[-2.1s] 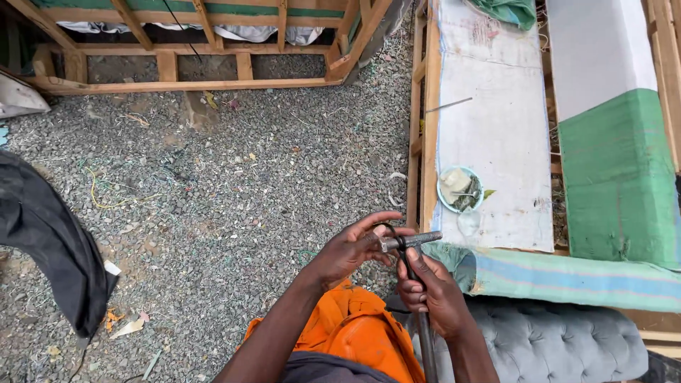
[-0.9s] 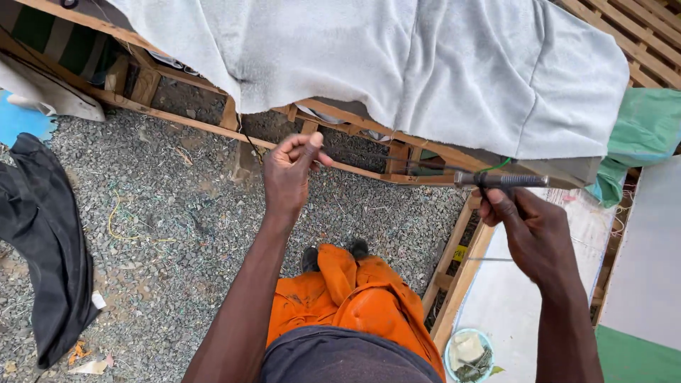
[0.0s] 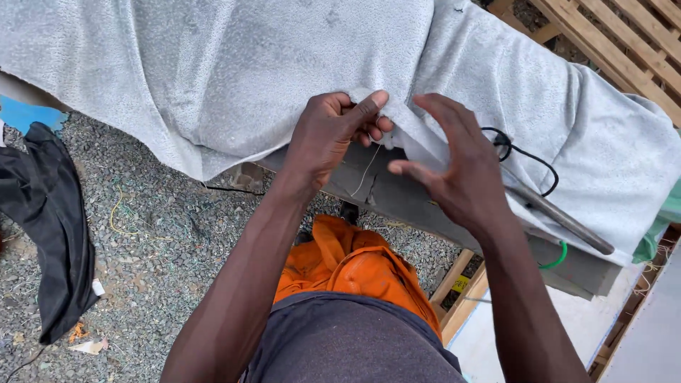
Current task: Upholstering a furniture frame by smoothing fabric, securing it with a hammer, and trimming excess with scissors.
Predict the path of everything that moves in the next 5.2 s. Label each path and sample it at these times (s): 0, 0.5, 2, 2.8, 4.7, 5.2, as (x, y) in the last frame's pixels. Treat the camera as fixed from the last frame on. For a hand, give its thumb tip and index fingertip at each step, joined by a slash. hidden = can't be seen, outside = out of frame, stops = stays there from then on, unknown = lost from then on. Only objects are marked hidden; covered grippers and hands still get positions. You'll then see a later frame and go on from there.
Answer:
light grey upholstery fabric: (340, 74) (325, 65) (345, 37) (484, 97) outside (396, 85)
left hand: (387, 97)/(379, 117) (384, 137)/(343, 121) (402, 84)/(405, 65) (347, 101)/(374, 71) (431, 3)/(442, 4) (400, 68)/(386, 82)
right hand: (399, 161)/(421, 103) (406, 114)/(408, 96) (409, 79)/(415, 47) (399, 87)/(416, 64) unknown

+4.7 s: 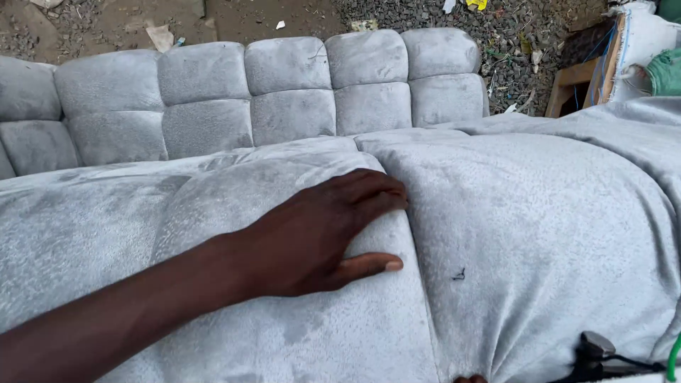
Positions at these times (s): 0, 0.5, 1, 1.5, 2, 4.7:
black cord: (628, 364) (628, 364) (628, 364) (628, 364) (628, 364) (603, 368)
light grey upholstery fabric: (394, 271) (384, 236) (407, 268) (394, 337) (347, 358) (631, 245)
left hand: (400, 265)/(409, 206) (376, 166)/(367, 183) (405, 200)/(361, 210) (418, 312)/(399, 312) outside (541, 211)/(519, 200)

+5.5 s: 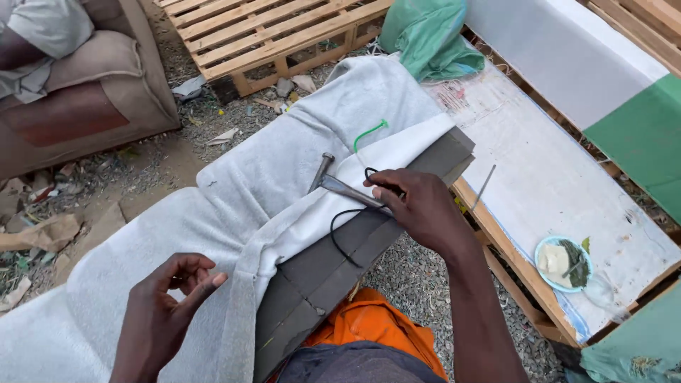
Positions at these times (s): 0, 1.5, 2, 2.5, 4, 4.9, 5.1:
light grey upholstery fabric: (239, 223) (239, 223) outside (109, 342) (108, 349) (95, 355) (94, 359)

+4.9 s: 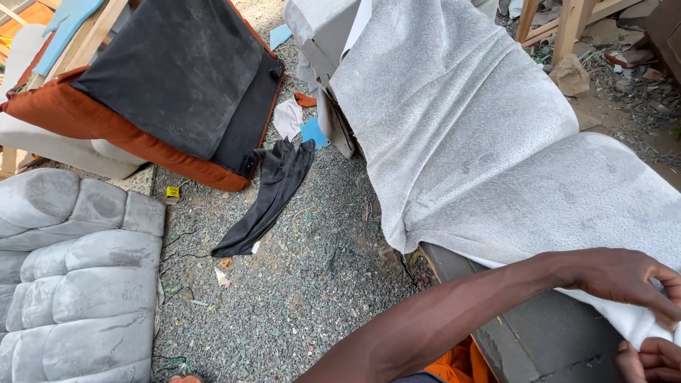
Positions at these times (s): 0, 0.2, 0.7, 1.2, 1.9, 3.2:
light grey upholstery fabric: (500, 160) (498, 160) (516, 177) (535, 203) (550, 205) (534, 208)
left hand: (674, 326)/(664, 321) (673, 325)/(671, 315) (680, 324)/(676, 307) outside (679, 303)/outside (635, 331)/(622, 311)
right hand: (619, 343)/(630, 344) (625, 340)/(639, 342) (627, 340)/(636, 350) (633, 341)/(639, 367) outside outside

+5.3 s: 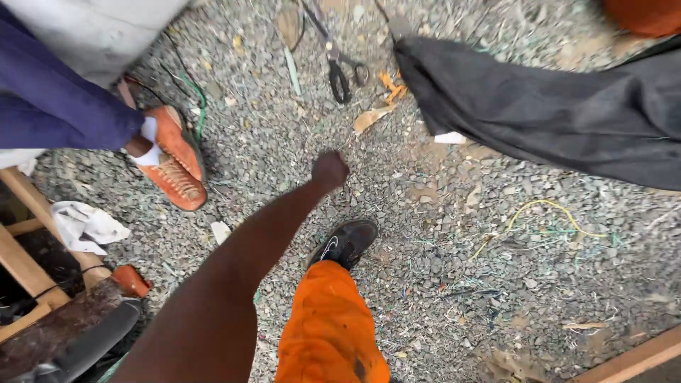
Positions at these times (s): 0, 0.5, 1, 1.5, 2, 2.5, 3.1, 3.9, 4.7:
large black-handled scissors: (333, 55) (332, 87) outside outside outside outside outside hidden hidden
left hand: (345, 169)/(343, 173) (342, 73)/(338, 82) outside outside outside outside outside unknown

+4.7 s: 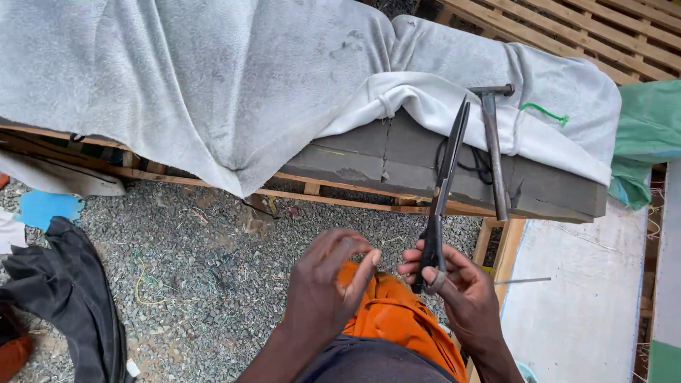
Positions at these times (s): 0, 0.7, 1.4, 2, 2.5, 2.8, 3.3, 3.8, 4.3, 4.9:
light grey upholstery fabric: (298, 80) (327, 52) (319, 37) (325, 34) outside (328, 6) (322, 18) (302, 23) (291, 26) (295, 44)
large black-handled scissors: (439, 204) (467, 172) (392, 186) (400, 169) (385, 128) (382, 115) (395, 117) (405, 128) (408, 116) (407, 110)
left hand: (374, 257)/(371, 250) (384, 121)/(381, 98) (395, 71)/(380, 66) (383, 89)/(382, 81) (395, 49)/(400, 63) (392, 52)/(398, 63) (398, 62)/(401, 78) (398, 64)/(403, 83) (398, 59)/(404, 77) (398, 60)/(405, 77)
right hand: (424, 272)/(416, 248) (478, 229)/(445, 222) (356, 224)/(386, 228) (357, 203)/(393, 209) (339, 162)/(394, 166) (337, 144)/(393, 146) (376, 152)/(417, 136) (402, 165)/(433, 146) (407, 158)/(433, 138) (399, 154)/(432, 137)

